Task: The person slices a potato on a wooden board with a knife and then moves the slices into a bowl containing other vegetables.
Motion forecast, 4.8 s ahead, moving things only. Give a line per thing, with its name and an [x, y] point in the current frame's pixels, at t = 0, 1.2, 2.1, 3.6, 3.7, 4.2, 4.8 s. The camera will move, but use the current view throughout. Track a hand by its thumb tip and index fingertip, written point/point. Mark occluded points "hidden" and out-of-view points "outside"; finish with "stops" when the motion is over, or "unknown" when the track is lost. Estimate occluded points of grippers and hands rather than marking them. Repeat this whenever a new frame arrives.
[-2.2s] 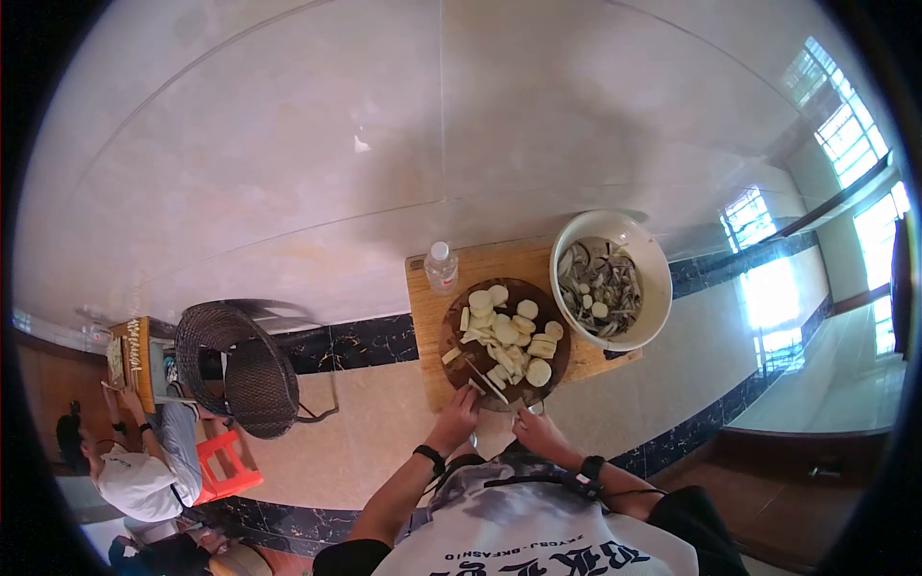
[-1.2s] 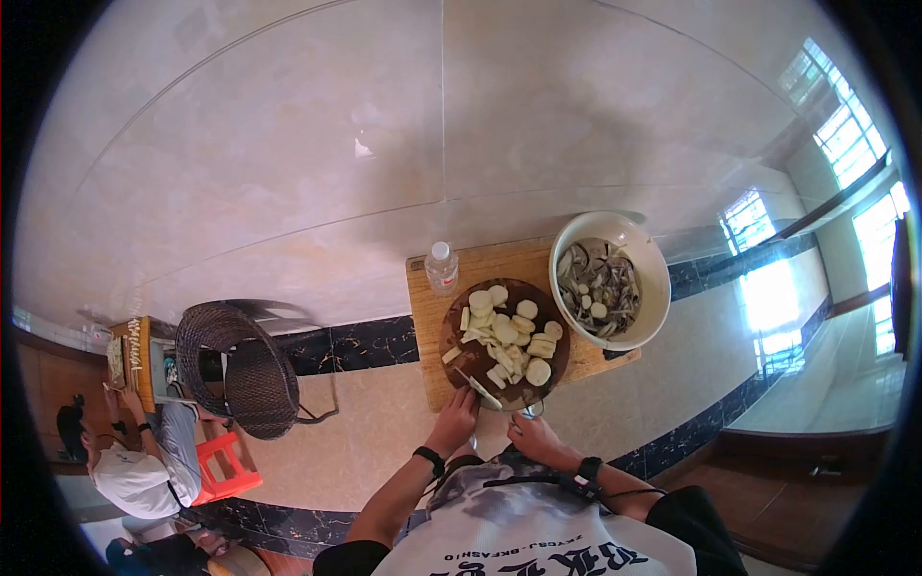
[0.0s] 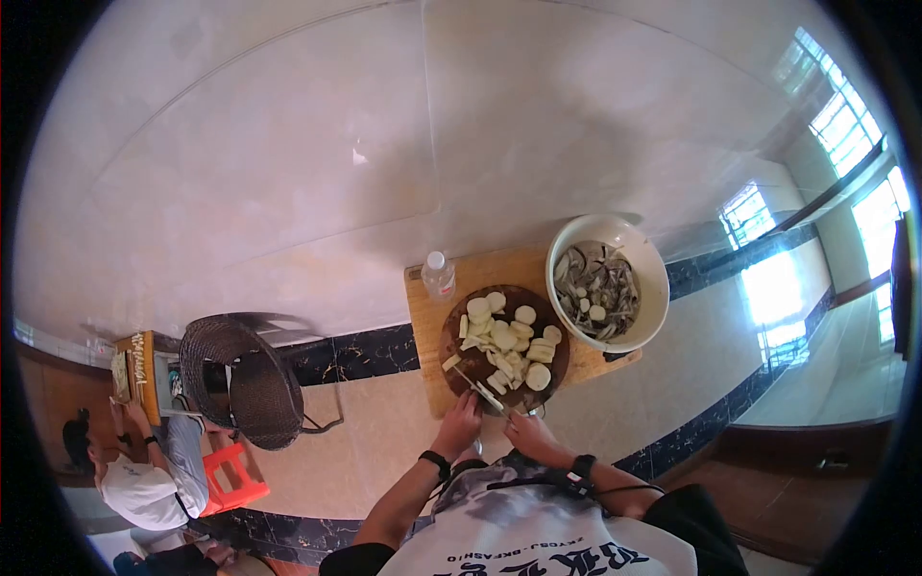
kitchen knife: [481, 392] [471, 383] [495, 398] [554, 382] [554, 383] [548, 382] [547, 383]
bunch of pale vegetable strips: hidden hidden [532, 383] [532, 383] [532, 383] [532, 383] [494, 385]
left hand: [479, 414]/[478, 402] [485, 390]/[484, 383] [474, 360]/[473, 359] [538, 384]/[532, 361] [542, 384]/[539, 361] [527, 380]/[523, 362] [461, 385]/[449, 379]
right hand: [507, 425]/[513, 423] [510, 407]/[511, 402] [529, 420]/[530, 415] [572, 416]/[576, 417] [571, 417]/[575, 419] [567, 422]/[571, 422] [565, 422]/[570, 422]

